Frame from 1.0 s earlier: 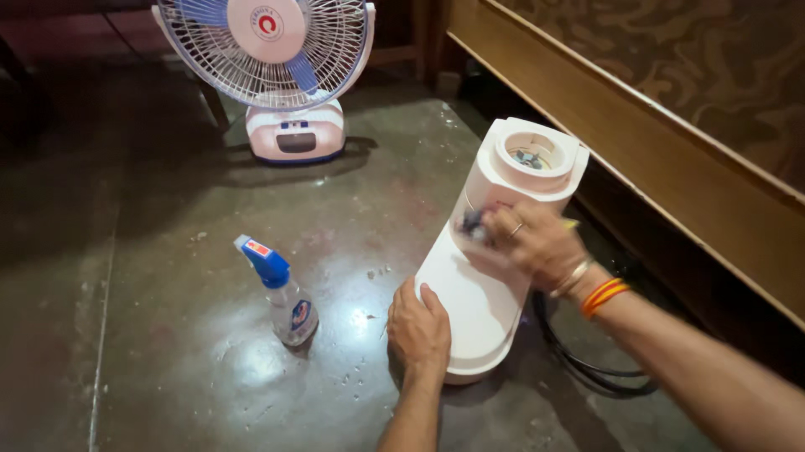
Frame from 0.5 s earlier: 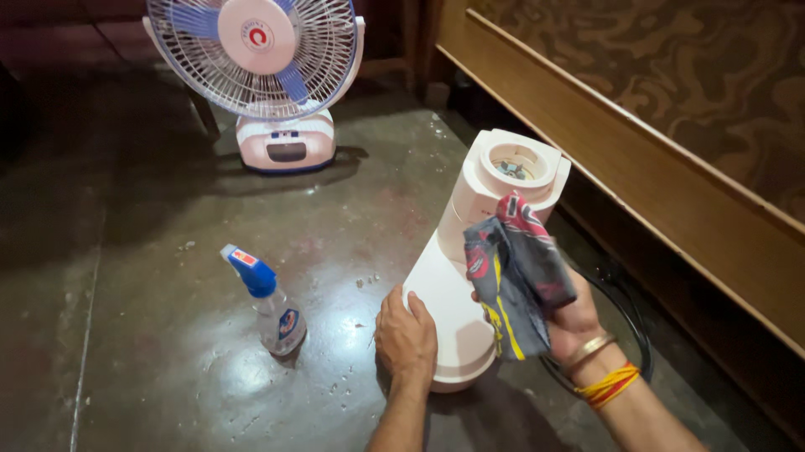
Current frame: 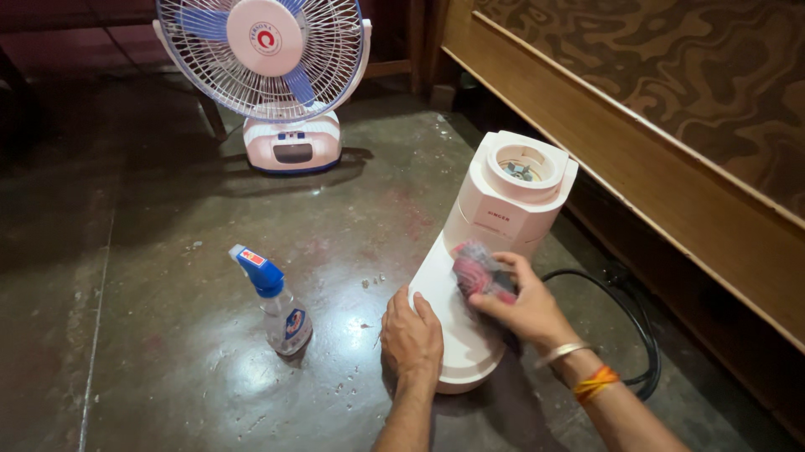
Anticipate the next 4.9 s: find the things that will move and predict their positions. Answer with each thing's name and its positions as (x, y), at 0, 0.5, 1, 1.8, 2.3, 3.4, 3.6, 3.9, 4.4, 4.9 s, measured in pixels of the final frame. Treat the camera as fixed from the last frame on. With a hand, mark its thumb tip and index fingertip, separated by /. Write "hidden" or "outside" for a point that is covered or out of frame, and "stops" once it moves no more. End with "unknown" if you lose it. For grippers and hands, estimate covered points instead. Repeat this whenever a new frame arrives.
grey cloth with red and yellow print: (482, 275) (526, 248) (495, 202) (478, 206) (498, 233) (440, 258) (451, 272) (447, 268) (475, 300) (470, 274)
right hand: (475, 295)/(488, 261) (543, 264)/(557, 250) (479, 244)/(454, 211) (448, 239)/(441, 208) (500, 270)/(469, 247) (412, 276)/(409, 251) (426, 301)/(419, 270) (429, 295)/(421, 266) (448, 340)/(442, 302) (452, 297)/(449, 265)

